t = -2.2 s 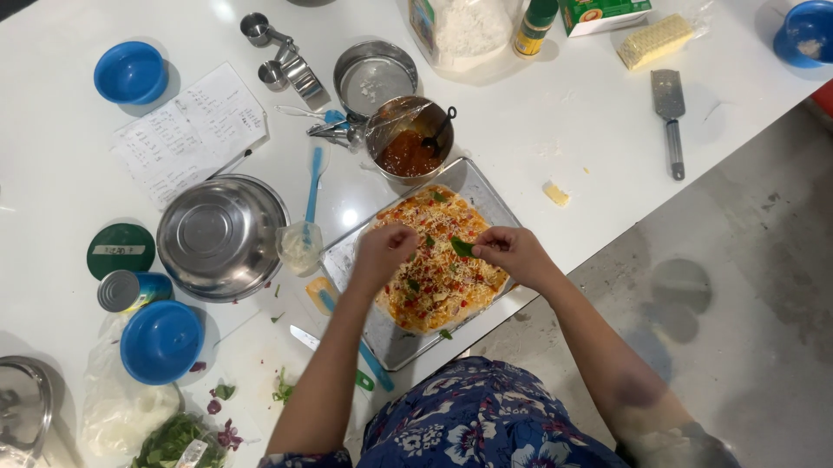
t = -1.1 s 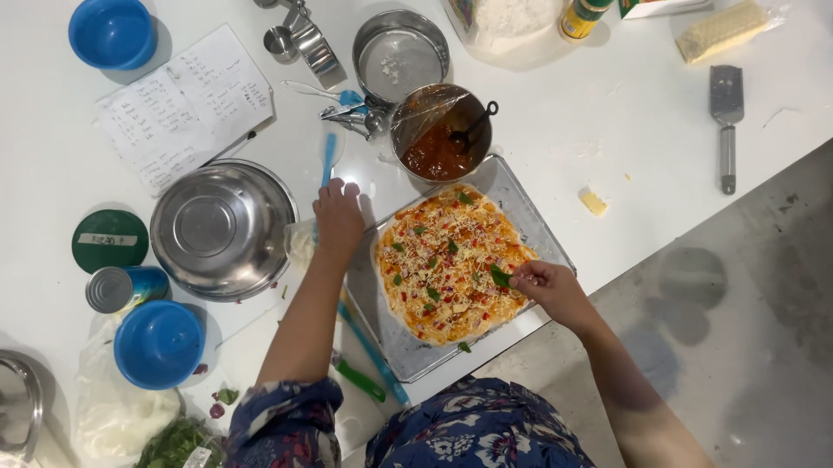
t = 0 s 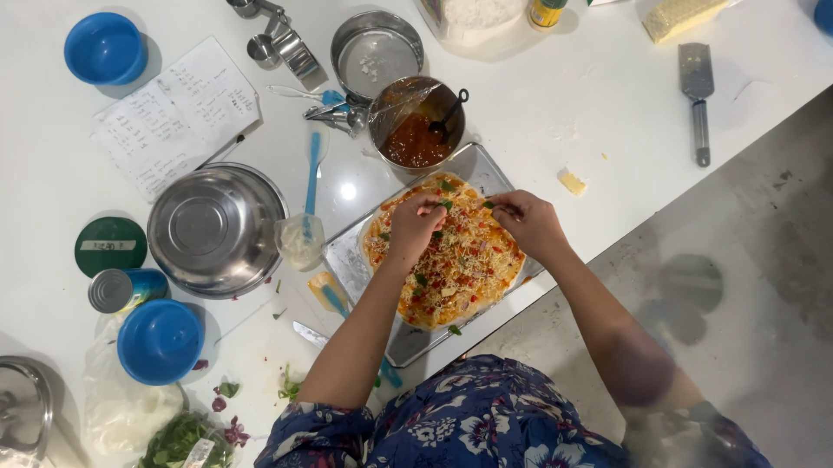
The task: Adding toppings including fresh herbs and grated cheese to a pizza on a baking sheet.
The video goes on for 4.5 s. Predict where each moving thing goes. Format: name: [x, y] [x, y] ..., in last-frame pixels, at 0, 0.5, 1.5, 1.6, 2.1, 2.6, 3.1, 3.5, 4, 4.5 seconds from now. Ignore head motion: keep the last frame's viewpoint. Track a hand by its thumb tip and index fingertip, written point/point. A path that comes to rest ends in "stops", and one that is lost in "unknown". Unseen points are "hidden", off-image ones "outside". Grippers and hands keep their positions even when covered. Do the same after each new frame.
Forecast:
large green basil leaf: [489, 204] [494, 221] [502, 251] stops
small sprig of basil: [288, 387] [288, 387] [288, 387] [288, 387] [288, 387] [288, 387] [288, 387] [288, 387] [298, 395] [272, 400]
left hand: [441, 207]/[442, 200] [397, 212]/[397, 206] [459, 257]/[464, 234] [455, 250]/[459, 230] [470, 215]/[464, 211] [425, 231]/[429, 222] [229, 359]/[227, 350] [262, 407]/[253, 391] [271, 406]/[274, 400] [200, 404]/[190, 409]
right hand: [496, 213]/[494, 203] [475, 208]/[478, 209] [509, 231]/[513, 230] [513, 223]/[513, 218] [494, 203]/[497, 202] [488, 225]/[507, 209] [469, 207]/[454, 188] [400, 293]/[388, 282] [313, 391]/[300, 387] [282, 408]/[275, 394]

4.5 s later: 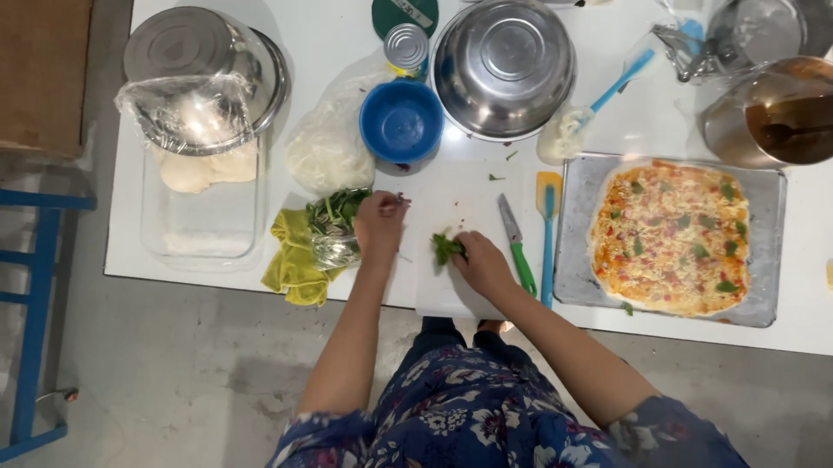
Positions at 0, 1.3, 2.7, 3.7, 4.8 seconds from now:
left hand: [406, 203]/[395, 200] [658, 326]/[656, 322] [673, 299]/[672, 291] [596, 295]/[593, 277] [629, 321]/[629, 301]
right hand: [456, 260]/[459, 245] [667, 330]/[663, 329] [726, 334]/[721, 326] [675, 328]/[676, 316] [656, 332]/[658, 327]

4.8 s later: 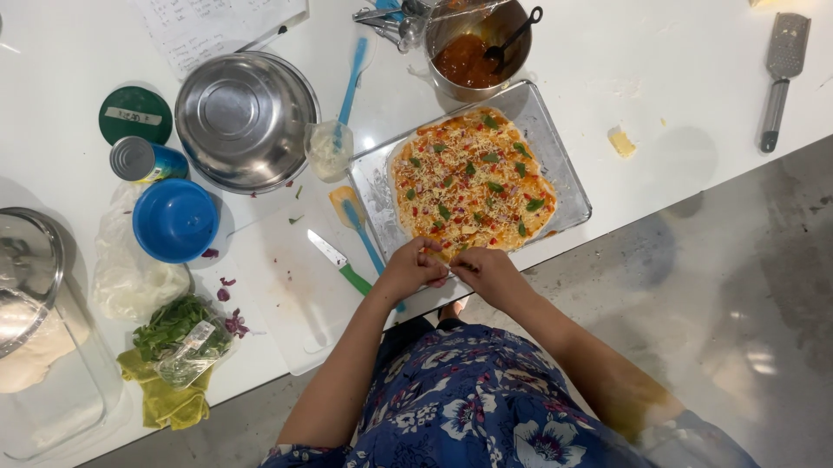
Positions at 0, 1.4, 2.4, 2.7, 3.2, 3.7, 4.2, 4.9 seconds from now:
broad light green basil leaf: hidden hidden [194, 301] [228, 274] [258, 296] [319, 270] [435, 250] [500, 227]
left hand: [443, 269]/[440, 250] [155, 298]/[152, 278] [202, 314]/[209, 305] [244, 299]/[253, 298] [254, 314]/[249, 309] [231, 316]/[223, 311] [344, 270]/[339, 253] [491, 221]/[492, 217]
right hand: [454, 272]/[456, 265] [416, 222]/[406, 212] [196, 315]/[184, 291] [229, 277]/[231, 277] [256, 311]/[260, 294] [311, 278]/[316, 271] [438, 257]/[439, 247] [588, 203]/[587, 200]

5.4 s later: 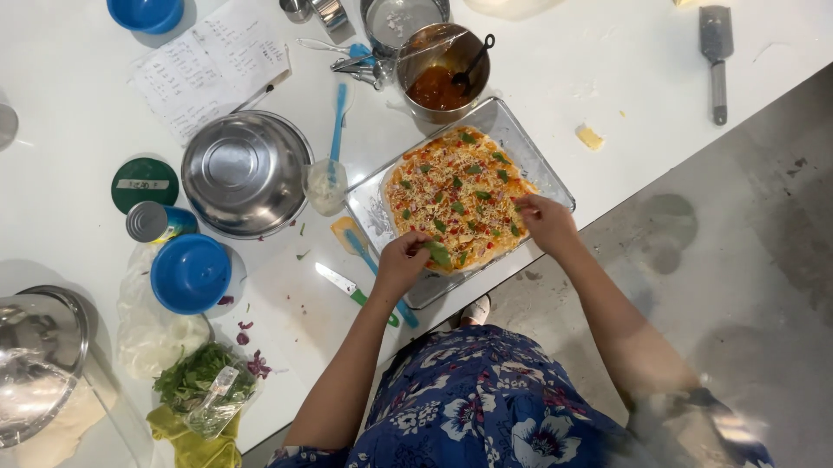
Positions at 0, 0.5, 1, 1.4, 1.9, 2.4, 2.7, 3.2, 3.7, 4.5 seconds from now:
broad light green basil leaf: [439, 254] [445, 270] [419, 276] [433, 268] hidden hidden hidden [377, 252] [369, 249] hidden
left hand: [426, 250]/[430, 242] [436, 273]/[436, 255] [412, 271]/[414, 267] [422, 264]/[421, 256] [427, 293]/[425, 291] [375, 268]/[382, 268] [366, 263]/[369, 256] [371, 249]/[375, 242] [367, 253]/[369, 244] [401, 281]/[403, 278]
right hand: [522, 215]/[515, 208] [451, 259]/[450, 256] [505, 205]/[499, 198] [437, 274]/[433, 257] [434, 295]/[438, 291] [429, 259]/[426, 254] [470, 195]/[475, 191] [437, 138]/[435, 130] [443, 129]/[450, 125] [413, 284]/[413, 282]

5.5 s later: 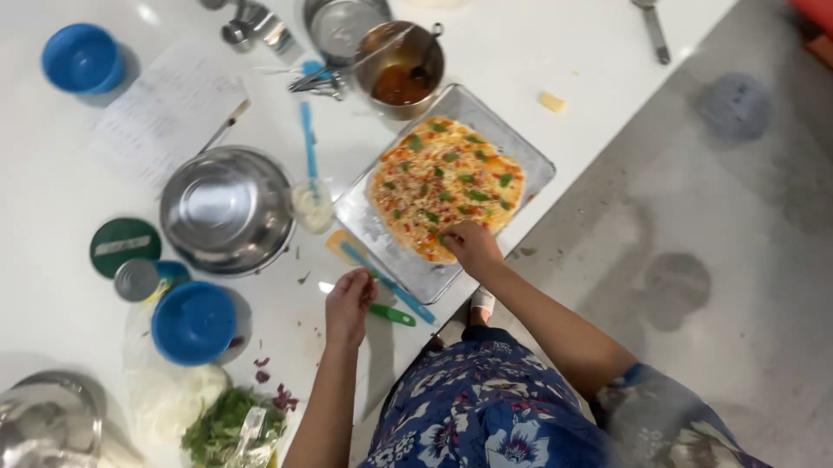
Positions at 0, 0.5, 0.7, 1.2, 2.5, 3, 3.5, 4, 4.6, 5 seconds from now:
left hand: [362, 275]/[367, 272] [368, 294]/[372, 289] [378, 286]/[378, 281] [400, 307]/[403, 312] [227, 390]/[227, 384] [226, 394]/[216, 392] [282, 333]/[255, 317] [329, 325]/[300, 297] [191, 375]/[174, 362] [178, 408]/[162, 397]
right hand: [447, 240]/[444, 233] [424, 238]/[428, 239] [417, 260]/[412, 244] [404, 310]/[407, 304] [381, 200]/[379, 193] [389, 213]/[370, 197] [394, 278]/[379, 262] [420, 275]/[410, 243] [481, 200]/[487, 174] [512, 123]/[519, 92]

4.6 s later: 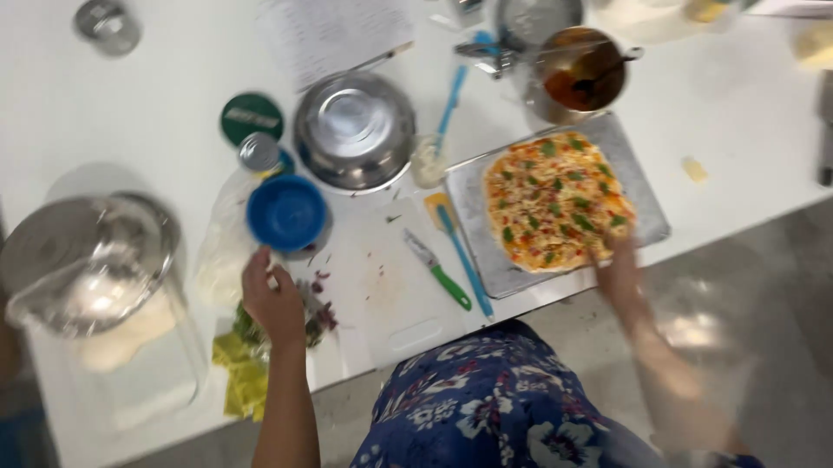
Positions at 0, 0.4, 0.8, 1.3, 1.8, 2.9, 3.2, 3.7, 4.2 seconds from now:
small piece of cheese: [695, 170] [695, 170] [680, 176] [661, 184] [663, 185] [749, 226] [718, 227] [666, 227] [613, 227]
flat metal hand grater: [828, 137] [828, 137] [828, 137] [828, 137] [828, 137] [828, 137] outside [758, 152] [560, 231]
left hand: [274, 267]/[267, 247] [249, 290]/[242, 273] [365, 280]/[359, 264] [396, 260]/[393, 245] [384, 288]/[379, 273] [438, 210]/[433, 200] [507, 216]/[502, 206] [627, 218]/[615, 210] [559, 252]/[551, 242]
right hand: [588, 247]/[606, 226] [652, 193]/[675, 168] [662, 191]/[674, 171] [679, 174]/[667, 168] [676, 176]/[666, 174] [784, 192]/[769, 205] outside [703, 197]/[694, 207] [627, 236]/[616, 221]

